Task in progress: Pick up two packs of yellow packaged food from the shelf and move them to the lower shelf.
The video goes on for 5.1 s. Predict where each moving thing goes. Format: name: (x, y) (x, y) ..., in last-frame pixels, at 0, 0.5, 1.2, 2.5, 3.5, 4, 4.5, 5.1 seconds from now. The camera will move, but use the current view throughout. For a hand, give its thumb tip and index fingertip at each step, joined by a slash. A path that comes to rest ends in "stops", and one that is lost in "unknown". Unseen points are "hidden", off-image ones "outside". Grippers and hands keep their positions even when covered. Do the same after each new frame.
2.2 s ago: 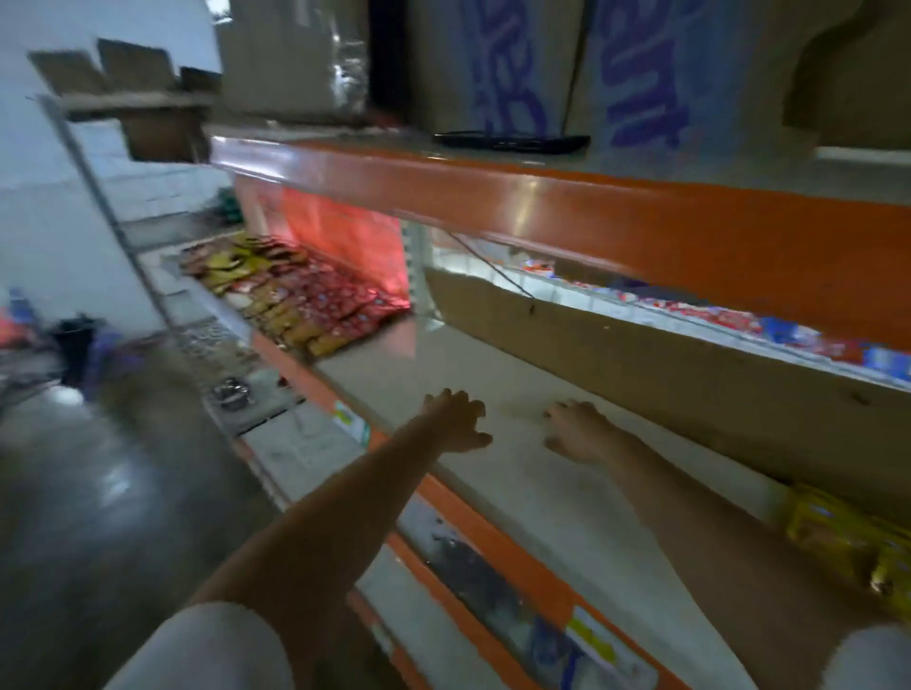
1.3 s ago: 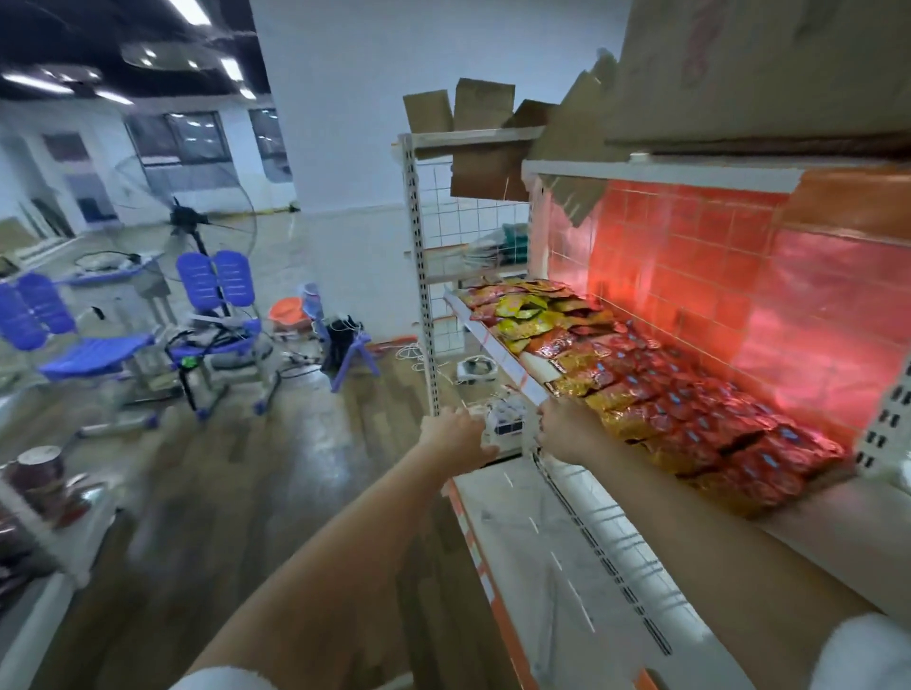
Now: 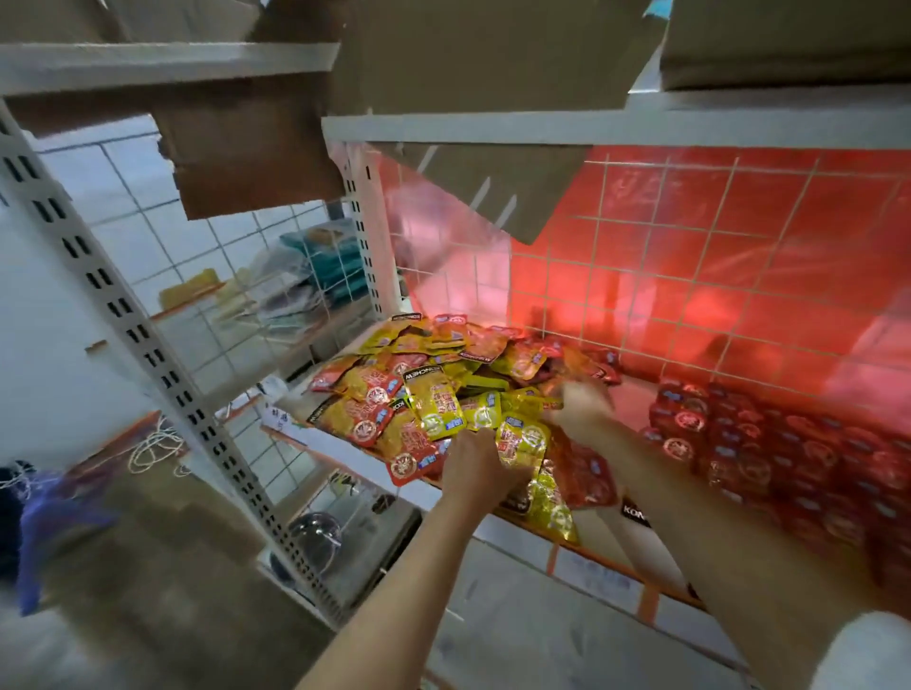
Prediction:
yellow KONCHEW snack pack: (521, 444) (493, 439) (481, 415) (476, 412) (471, 407) (499, 409) (545, 426) (875, 685)
yellow KONCHEW snack pack: (530, 403) (533, 392) (538, 380) (562, 404) (559, 409) (561, 428) (608, 454) outside
left hand: (532, 462)/(490, 449) (500, 437)/(482, 429) (477, 398)/(463, 394) (473, 399)/(461, 398) (478, 392)/(457, 389) (483, 373)/(492, 385) (543, 384)/(536, 393) outside
right hand: (532, 409)/(551, 399) (550, 388)/(560, 377) (548, 419)/(546, 389) (553, 440)/(554, 416) (562, 412)/(562, 405) (556, 450)/(550, 413) (590, 480)/(596, 444) outside

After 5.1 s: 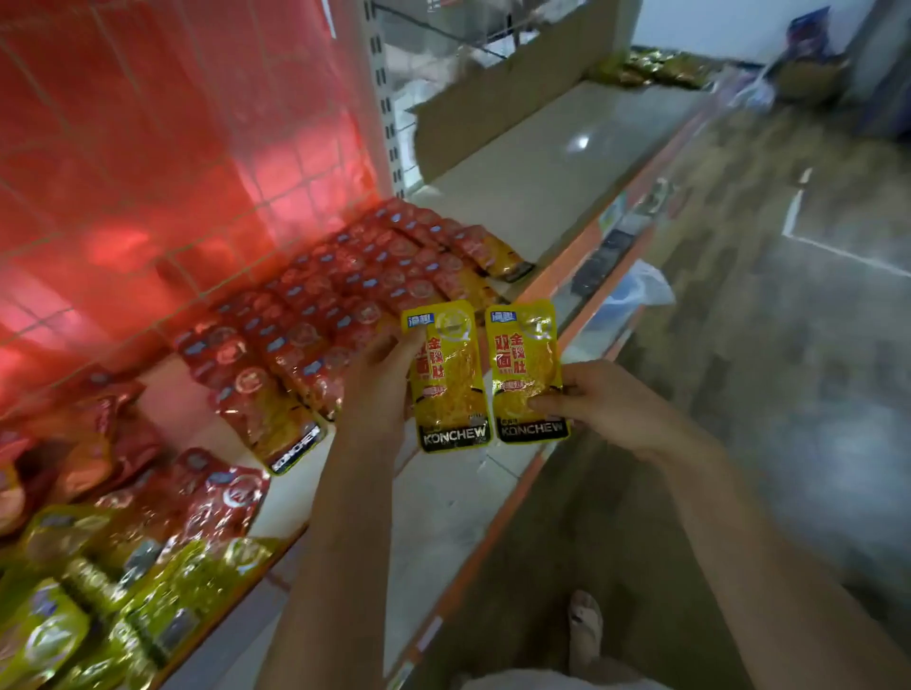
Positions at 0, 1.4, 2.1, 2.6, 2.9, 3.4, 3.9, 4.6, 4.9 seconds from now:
yellow KONCHEW snack pack: (447, 376) (734, 102) (685, 81) (638, 76) (620, 81) (612, 64) (604, 71) (606, 66) (608, 64)
yellow KONCHEW snack pack: (524, 370) (801, 87) (749, 33) (712, 39) (694, 37) (669, 52) (669, 54) (670, 48) (675, 43)
left hand: (425, 327)/(430, 334) (727, 78)/(732, 80) (670, 63)/(677, 63) (627, 64)/(632, 63) (617, 65)/(610, 70) (613, 73)/(614, 66) (609, 76)/(602, 78) (606, 77)/(608, 73) (607, 77)/(611, 72)
right hand: (522, 400)/(521, 405) (771, 138)/(775, 125) (724, 77)/(728, 70) (691, 78)/(698, 73) (671, 73)/(685, 67) (661, 79)/(653, 86) (656, 70)/(648, 80) (654, 69)/(655, 72) (661, 60)/(653, 68)

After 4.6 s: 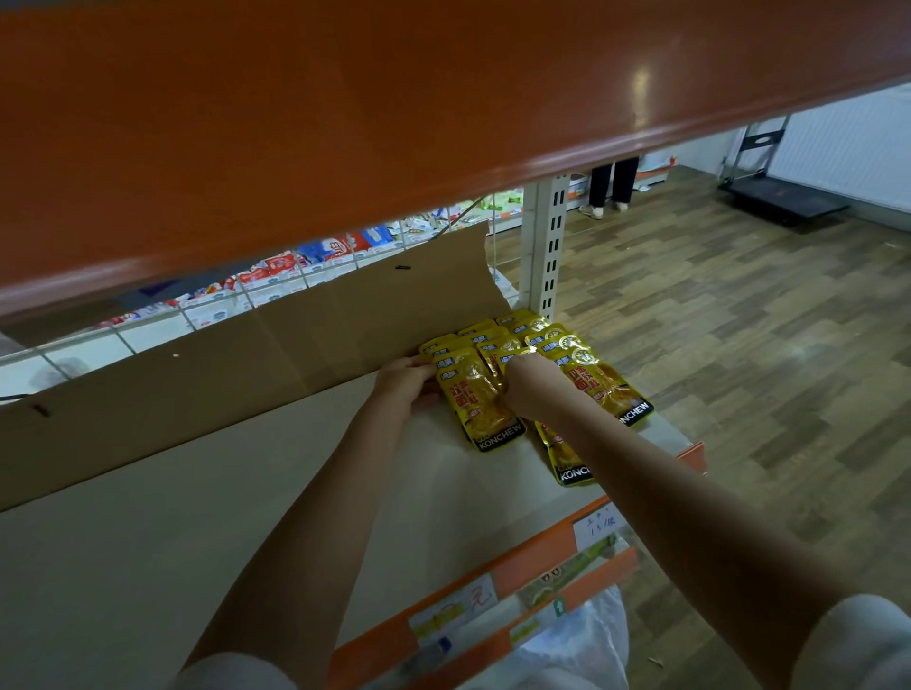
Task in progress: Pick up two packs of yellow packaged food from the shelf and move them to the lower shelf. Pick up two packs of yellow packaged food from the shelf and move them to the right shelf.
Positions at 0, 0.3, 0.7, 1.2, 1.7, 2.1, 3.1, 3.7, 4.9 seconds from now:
yellow KONCHEW snack pack: (477, 398) (477, 399) (481, 423) (481, 423) hidden hidden hidden hidden hidden
left hand: (436, 369)/(441, 365) (437, 370)/(440, 367) (397, 393)/(393, 386) (148, 648)/(115, 625) unknown
right hand: (512, 390)/(515, 394) (518, 384)/(510, 388) (455, 383)/(446, 366) (230, 559)/(213, 533) outside unknown

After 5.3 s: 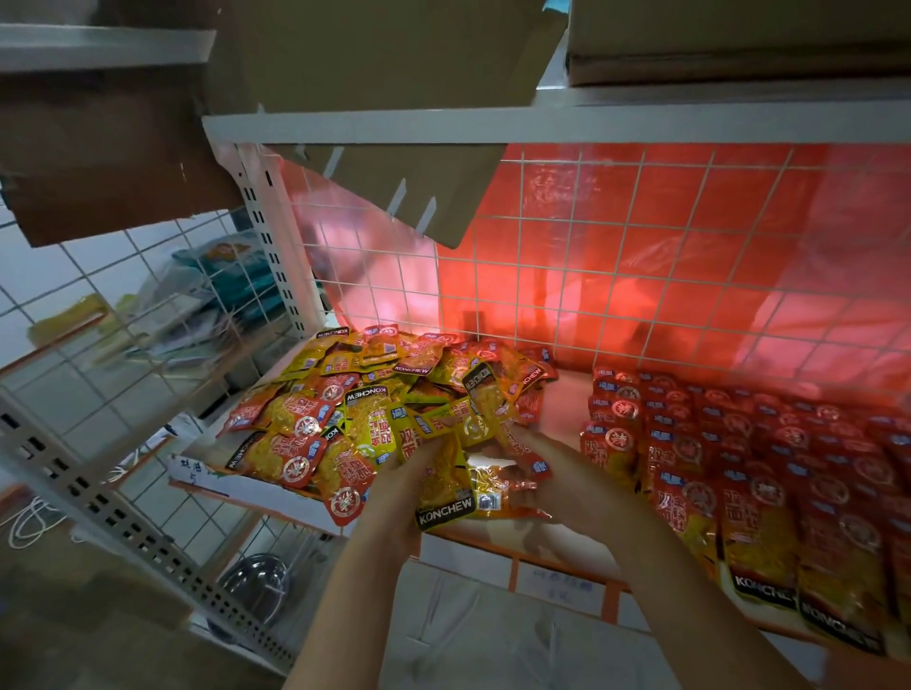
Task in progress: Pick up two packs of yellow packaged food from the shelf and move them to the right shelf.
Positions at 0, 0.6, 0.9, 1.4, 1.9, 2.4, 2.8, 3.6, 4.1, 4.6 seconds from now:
yellow KONCHEW snack pack: (443, 484) (430, 481) (426, 487) (425, 493) (447, 468) (520, 476) (552, 486) (532, 482) (538, 479) (580, 473)
red-topped KONCHEW snack pack: (501, 417) (502, 421) (529, 415) (507, 451) (518, 461) (615, 478) (656, 502) (610, 486) (620, 491) (620, 491)
left hand: (447, 435)/(451, 429) (442, 446)/(445, 430) (442, 438)/(447, 431) (443, 436)/(428, 445) (457, 401)/(444, 423) (545, 426)/(529, 447) (570, 430)/(565, 453) (539, 421)/(526, 433) (551, 422)/(548, 443) (605, 417)/(599, 437)
right hand: (501, 429)/(483, 439) (522, 431)/(512, 419) (555, 395)/(544, 401) (506, 473)/(501, 441) (518, 501)/(511, 472) (610, 502)/(604, 502) (644, 521)/(647, 548) (623, 490)/(628, 533) (634, 496)/(638, 514) (680, 480)/(680, 455)

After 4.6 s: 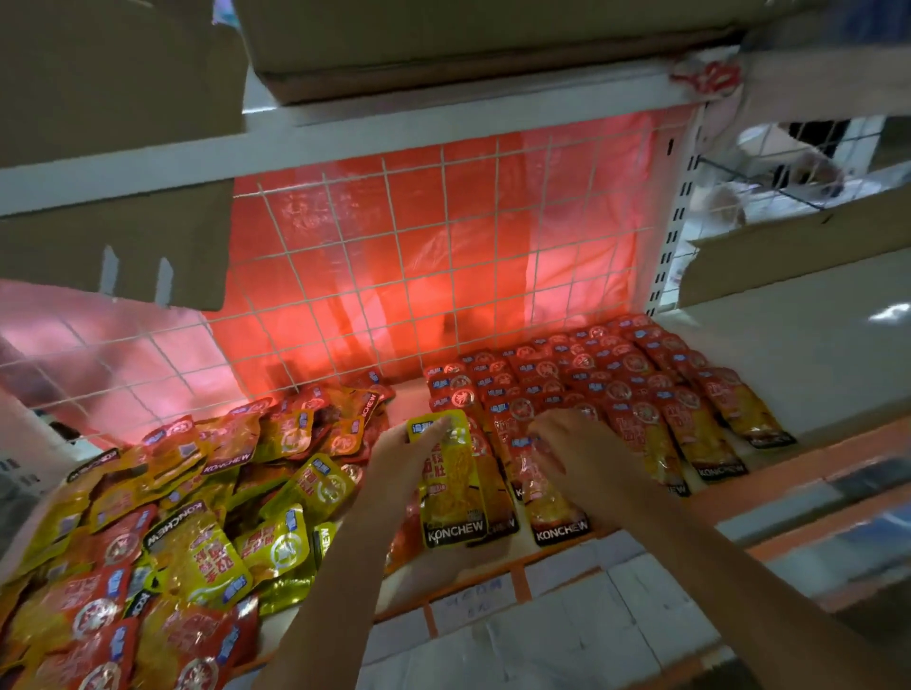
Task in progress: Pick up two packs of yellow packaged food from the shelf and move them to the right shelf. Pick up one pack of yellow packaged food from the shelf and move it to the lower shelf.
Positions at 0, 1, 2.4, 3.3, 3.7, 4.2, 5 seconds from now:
yellow KONCHEW snack pack: (448, 479) outside outside outside outside outside hidden
left hand: (448, 417)/(450, 437) outside outside outside outside outside (893, 492)/(834, 509)
right hand: (526, 442)/(518, 419) outside outside outside outside outside (892, 463)/(819, 433)

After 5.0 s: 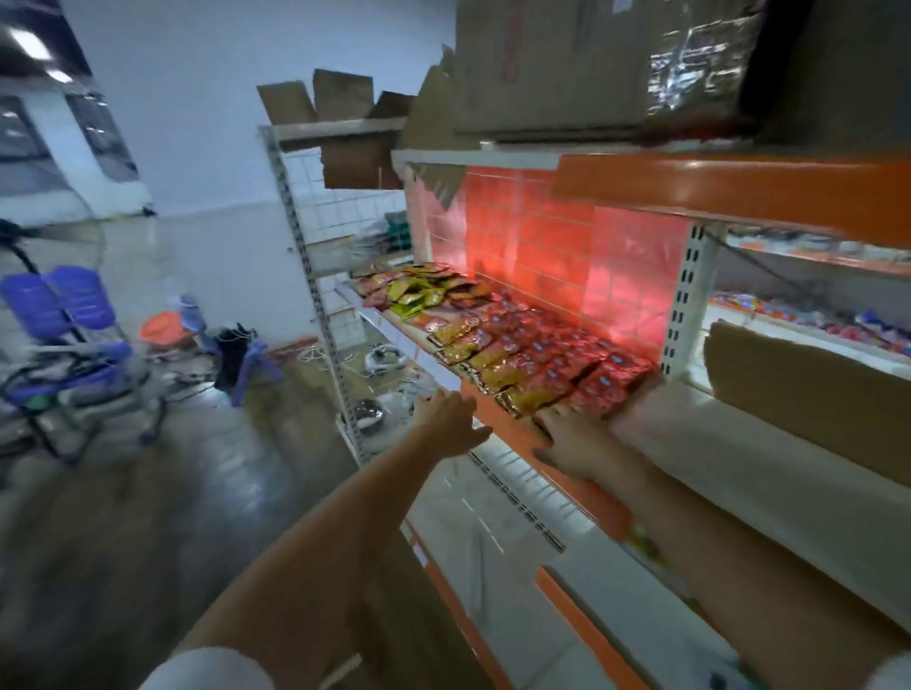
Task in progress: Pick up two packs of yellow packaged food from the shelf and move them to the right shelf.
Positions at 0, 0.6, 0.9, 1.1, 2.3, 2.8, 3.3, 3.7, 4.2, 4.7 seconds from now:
red-topped KONCHEW snack pack: hidden (425, 317) (425, 317) (425, 317) (420, 283) (407, 275) (410, 275) (415, 278) (414, 276) (409, 271)
red-topped KONCHEW snack pack: hidden hidden hidden hidden (460, 291) (463, 269) (458, 276) (464, 279) (454, 295) (445, 290)
left hand: (492, 428)/(472, 409) (387, 319)/(380, 318) (412, 324)/(415, 318) (429, 327)/(435, 321) (422, 294)/(430, 304) (419, 285)/(420, 286) (419, 286)/(425, 283) (423, 286)/(432, 288) (424, 287)/(428, 284) (418, 277)/(434, 277)
right hand: (529, 447)/(536, 414) (424, 316)/(428, 299) (447, 309)/(458, 303) (458, 322)/(478, 285) (456, 284)/(467, 286) (459, 271)/(464, 264) (453, 290)/(461, 275) (473, 272)/(473, 275) (462, 291)/(465, 286) (434, 291)/(443, 292)

